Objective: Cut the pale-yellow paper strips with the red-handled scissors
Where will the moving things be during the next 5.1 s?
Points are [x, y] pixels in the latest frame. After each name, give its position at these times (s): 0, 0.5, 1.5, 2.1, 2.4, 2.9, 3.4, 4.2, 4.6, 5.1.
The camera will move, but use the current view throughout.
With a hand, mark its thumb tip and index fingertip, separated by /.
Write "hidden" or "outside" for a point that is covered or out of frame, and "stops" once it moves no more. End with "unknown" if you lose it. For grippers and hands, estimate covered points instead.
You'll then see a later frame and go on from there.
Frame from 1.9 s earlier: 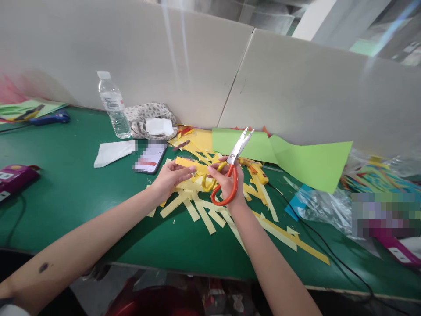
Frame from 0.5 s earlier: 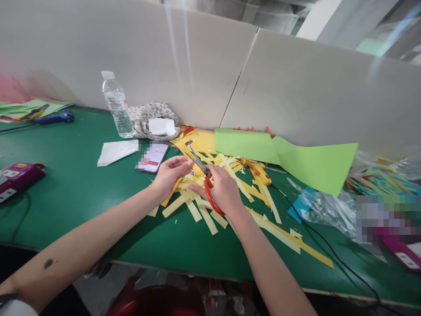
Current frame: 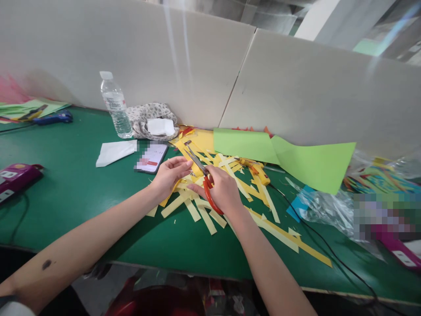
red-handled scissors: [207, 176] [211, 172] [204, 176] [204, 175] [204, 175] [204, 175] [216, 169] [205, 173] stops
right hand: [190, 185]/[203, 175] [193, 181]/[205, 168] [189, 186]/[202, 175] [190, 186]/[203, 175] [190, 185]/[203, 175] [191, 185]/[203, 175] [199, 173]/[207, 168] [191, 183]/[203, 173] stops

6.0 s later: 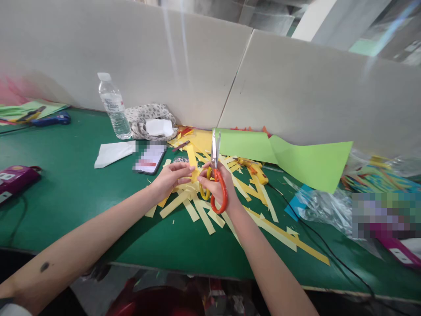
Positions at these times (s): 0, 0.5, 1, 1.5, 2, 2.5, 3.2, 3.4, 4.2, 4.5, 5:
red-handled scissors: [214, 169] [216, 168] [217, 168] [209, 171] [202, 176] stops
golden-yellow paper strip: [193, 162] [193, 159] [195, 161] [180, 150] [176, 152] stops
left hand: [194, 169]/[192, 168] [196, 173]/[193, 171] [198, 174]/[195, 172] [191, 164]/[186, 165] [190, 163]/[186, 164] [190, 163]/[187, 164] [189, 162]/[186, 164] [189, 163]/[186, 164] [186, 160]/[183, 161] stops
right hand: [198, 177]/[205, 169] [200, 176]/[206, 167] [200, 175]/[206, 166] [196, 176]/[206, 165] [191, 181]/[199, 172] [189, 183]/[199, 174] [190, 183]/[200, 177] stops

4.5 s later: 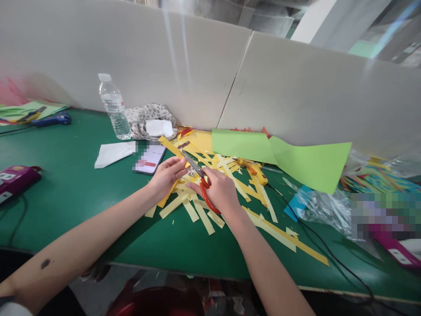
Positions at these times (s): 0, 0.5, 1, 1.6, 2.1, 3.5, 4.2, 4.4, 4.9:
golden-yellow paper strip: [174, 150] [176, 151] [178, 151] [179, 155] [180, 156] [184, 160] [186, 160] [187, 161] [191, 165]
left hand: [185, 160]/[182, 161] [186, 161]/[183, 161] [184, 158]/[181, 158] [187, 163]/[183, 164] [188, 163]/[183, 164] [189, 165]/[186, 165] [190, 165]/[186, 166] [192, 167]/[188, 168] [194, 169]/[191, 171]

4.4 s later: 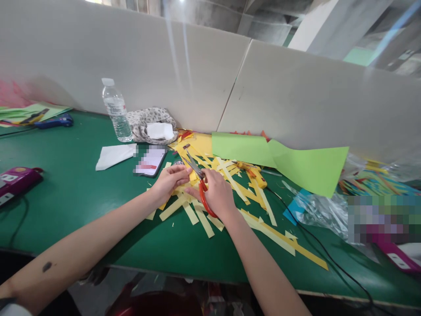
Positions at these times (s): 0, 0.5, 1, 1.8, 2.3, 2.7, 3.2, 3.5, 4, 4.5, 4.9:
red-handled scissors: [202, 179] [202, 179] [202, 180] [203, 179] [202, 179] [216, 173] [211, 175] [210, 176] [218, 172] [220, 171] [222, 169]
golden-yellow paper strip: [187, 164] [191, 168] [191, 169] [191, 167] [188, 168] [190, 172] [191, 171] [190, 172] [199, 166] [201, 173] [203, 171]
left hand: [192, 170]/[188, 171] [194, 172]/[191, 174] [194, 172]/[192, 174] [191, 167]/[190, 163] [187, 163]/[183, 164] [190, 167]/[186, 167] [190, 166]/[189, 166] [189, 166]/[187, 166] [196, 173]/[194, 173] [198, 181]/[197, 174] [198, 179]/[196, 178]
right hand: [191, 184]/[200, 175] [190, 184]/[201, 177] [187, 188]/[200, 178] [188, 188]/[200, 179] [187, 188]/[199, 181] [198, 177]/[206, 172] [197, 183]/[203, 173] [194, 184]/[201, 174] [198, 178]/[208, 170] [201, 176]/[212, 168] [203, 174]/[214, 167]

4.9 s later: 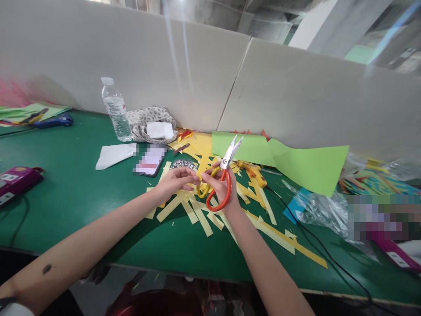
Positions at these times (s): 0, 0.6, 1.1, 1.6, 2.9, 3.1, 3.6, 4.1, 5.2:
red-handled scissors: [222, 169] [228, 169] [227, 170] [241, 169] [202, 178] [202, 178] [202, 178] [211, 174] [202, 179]
golden-yellow paper strip: [203, 170] [206, 169] [205, 170] [198, 173] [193, 177] [193, 178] [193, 178] [192, 172] [191, 174]
left hand: [198, 178]/[197, 177] [196, 173]/[197, 170] [196, 172]/[192, 173] [186, 163]/[186, 159] [189, 168]/[187, 165] [189, 167]/[187, 165] [189, 167]/[187, 165] [186, 163]/[183, 160] [184, 162]/[179, 158]
right hand: [203, 173]/[214, 166] [207, 170]/[219, 165] [206, 170]/[219, 165] [224, 162]/[233, 160] [188, 187]/[202, 178] [189, 187]/[202, 178] [188, 187]/[201, 178] [195, 181]/[208, 170] [189, 186]/[200, 178]

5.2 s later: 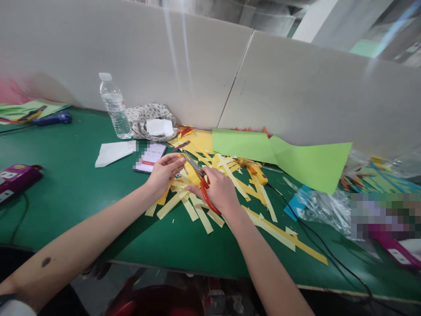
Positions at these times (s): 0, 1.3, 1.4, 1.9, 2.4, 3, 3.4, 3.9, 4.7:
red-handled scissors: [202, 176] [213, 170] [217, 169] [234, 163] [237, 170] [238, 168] [227, 165] [214, 171] [222, 168]
golden-yellow paper strip: [191, 171] [193, 171] [192, 170] [187, 174] [192, 181] [192, 189] stops
pale-yellow paper strip: hidden hidden hidden hidden hidden [207, 170] [210, 171] [199, 178] [200, 180]
left hand: [184, 159]/[179, 155] [184, 159]/[180, 156] [184, 159]/[180, 156] [185, 160]/[183, 155] [189, 164]/[190, 156] [193, 171]/[198, 166] [198, 174]/[202, 168] [199, 182]/[201, 172] [189, 162]/[189, 158]
right hand: [190, 184]/[201, 175] [198, 173]/[208, 169] [204, 169]/[213, 166] [232, 167]/[235, 160] [238, 172]/[239, 169] [240, 171]/[241, 168] [215, 172]/[218, 165] [203, 178]/[206, 171] [211, 167]/[213, 168]

